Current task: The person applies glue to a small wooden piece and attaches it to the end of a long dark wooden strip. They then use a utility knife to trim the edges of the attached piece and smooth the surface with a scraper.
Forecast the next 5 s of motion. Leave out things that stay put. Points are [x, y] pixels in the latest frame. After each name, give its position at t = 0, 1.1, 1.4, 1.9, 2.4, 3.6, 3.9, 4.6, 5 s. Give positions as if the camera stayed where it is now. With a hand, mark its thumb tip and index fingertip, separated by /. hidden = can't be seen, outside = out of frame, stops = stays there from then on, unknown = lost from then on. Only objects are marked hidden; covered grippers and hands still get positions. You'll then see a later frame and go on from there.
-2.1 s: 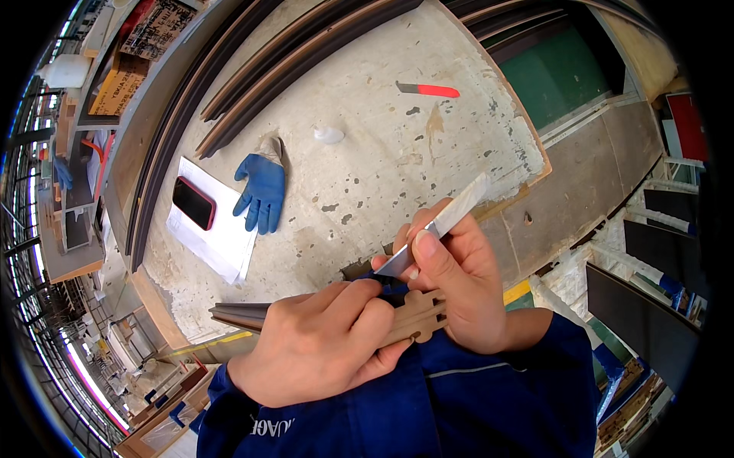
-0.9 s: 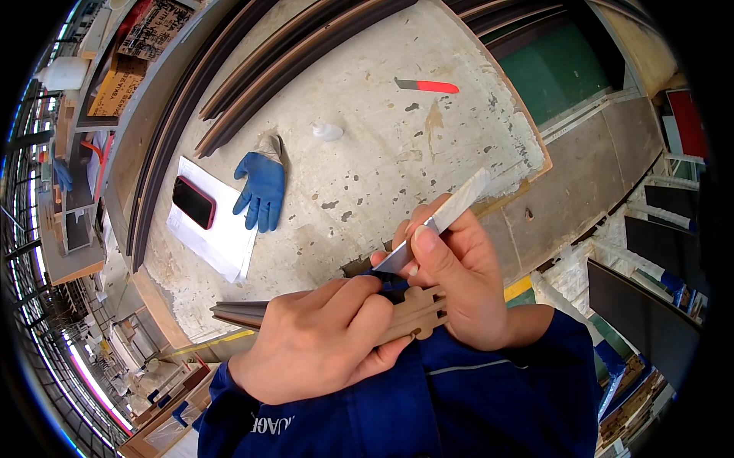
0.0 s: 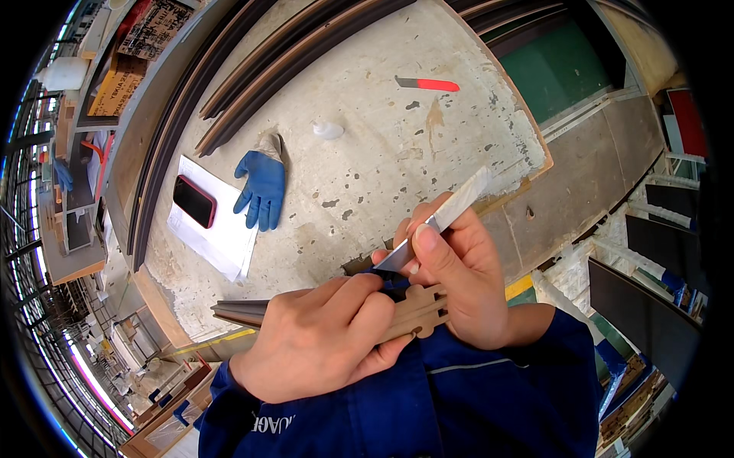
long dark wooden strip: [344, 317] [354, 301] [352, 303] [355, 305] [356, 309] [358, 305] [354, 314] [323, 331] [324, 330]
scraper blade with white taped handle: [435, 222] [324, 266] [316, 273] [333, 268] [339, 265] [356, 255] [333, 265] [389, 275] [398, 273]
left hand: [399, 333]/[371, 314] [388, 318]/[382, 272] [396, 321]/[383, 279] [402, 327]/[373, 290] [408, 329]/[379, 294] [402, 347]/[387, 276] [398, 350]/[381, 291] [405, 354]/[357, 336] [401, 355]/[358, 343]
right hand: [419, 227]/[408, 223] [447, 207]/[429, 219] [445, 214]/[429, 228] [442, 219]/[426, 234] [443, 230]/[429, 223] [449, 223]/[435, 229] [436, 244]/[430, 245] [412, 292]/[417, 270] [409, 295]/[415, 273]

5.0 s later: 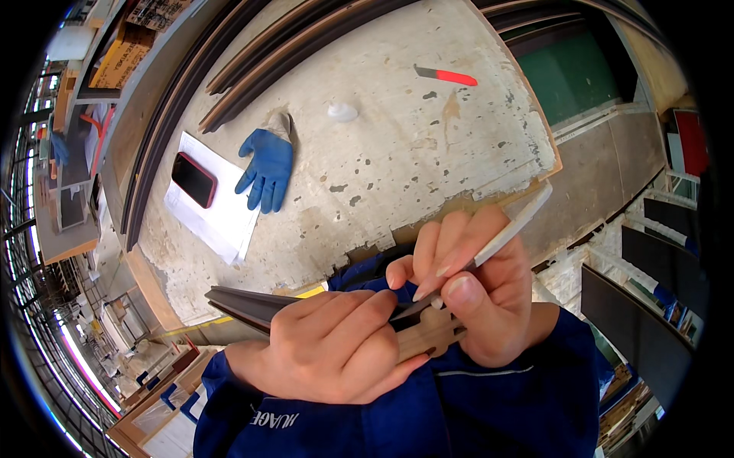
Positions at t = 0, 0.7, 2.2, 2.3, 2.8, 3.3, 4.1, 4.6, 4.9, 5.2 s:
long dark wooden strip: [338, 321] [337, 320] [361, 301] [362, 296] [330, 308] [330, 313] [291, 355] [295, 345] stops
scraper blade with white taped handle: [478, 256] [481, 244] [439, 178] [428, 172] [395, 175] [395, 175] [379, 211] [348, 401] outside [385, 452]
left hand: [416, 348]/[376, 335] [421, 349]/[377, 332] [405, 328]/[374, 280] [404, 319]/[373, 277] [398, 319]/[379, 293] [408, 314]/[385, 292] [418, 368]/[373, 340] [430, 384]/[384, 334] stops
right hand: [447, 285]/[450, 262] [463, 253]/[452, 242] [437, 181]/[426, 184] [427, 175]/[418, 182] [450, 83]/[447, 79] [460, 76]/[461, 76] [394, 172]/[393, 170] [409, 231]/[394, 244] [468, 321]/[449, 341] [475, 338]/[443, 359]

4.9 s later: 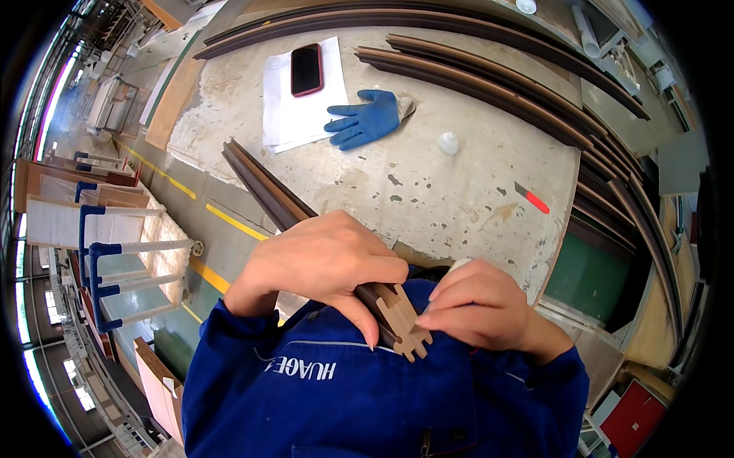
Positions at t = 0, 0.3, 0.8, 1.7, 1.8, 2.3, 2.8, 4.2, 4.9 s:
scraper blade with white taped handle: [440, 293] [434, 303] [437, 317] [444, 319] [443, 319] [446, 315] [448, 313] [444, 318] [446, 322]
right hand: [433, 321]/[419, 319] [429, 337]/[409, 326] [427, 351]/[417, 337] [427, 350]/[413, 339] [425, 350]/[415, 339] [425, 350]/[413, 336] [426, 348]/[414, 337] [422, 349]/[410, 336] [420, 352]/[410, 343]

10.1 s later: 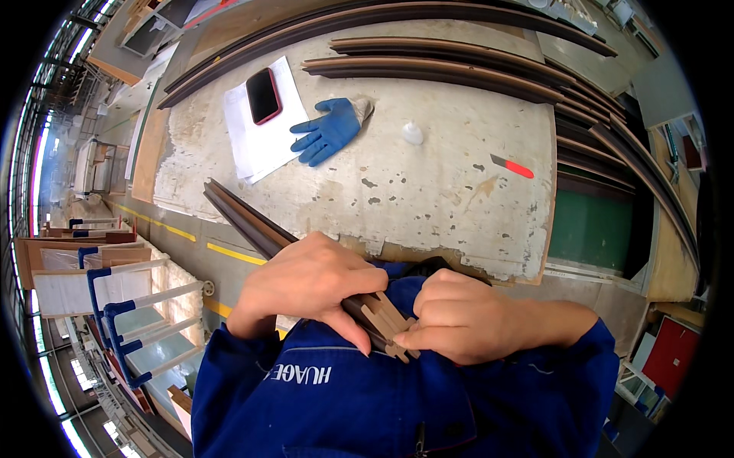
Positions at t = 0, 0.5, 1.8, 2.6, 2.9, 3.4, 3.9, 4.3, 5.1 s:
scraper blade with white taped handle: [415, 323] [417, 316] [436, 297] [483, 213] stops
left hand: [363, 354]/[361, 294] [366, 352]/[358, 290] [367, 351]/[363, 289] [356, 349]/[361, 279] [363, 337]/[356, 270] [361, 341]/[357, 271] [359, 341]/[353, 267] [351, 344]/[350, 266] [349, 353]/[348, 274]
right hand: [416, 347]/[404, 341] [420, 336]/[403, 337] [430, 314]/[421, 314] [476, 214]/[469, 194] [430, 310]/[396, 307] [439, 281]/[419, 279] [431, 299]/[409, 303] [460, 288]/[440, 272] [395, 336]/[366, 287]

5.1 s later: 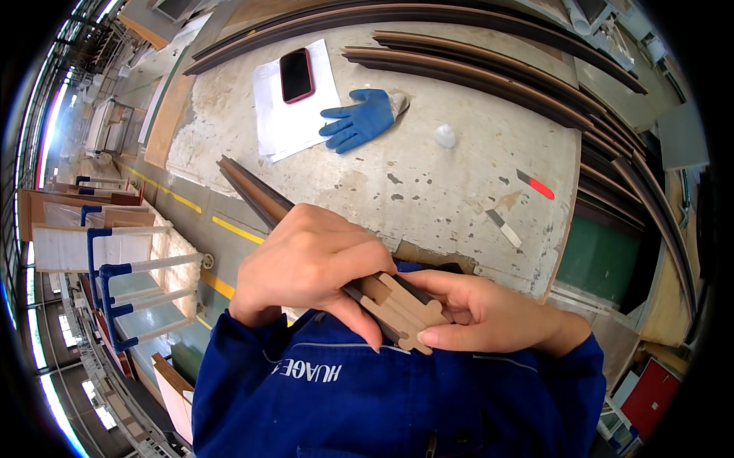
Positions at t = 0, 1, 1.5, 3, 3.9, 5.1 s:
long dark wooden strip: [307, 231] [316, 221] [306, 203] [409, 207] [396, 213] [204, 99]
left hand: [364, 350]/[377, 268] [390, 336]/[405, 262] [439, 274]/[429, 224] [226, 215]/[228, 172] [215, 210]/[229, 171] [214, 177]/[236, 155]
right hand: [417, 338]/[388, 284] [423, 322]/[394, 303] [433, 293]/[420, 260] [519, 280]/[523, 254] [517, 279]/[524, 251] [287, 76]/[264, 19]

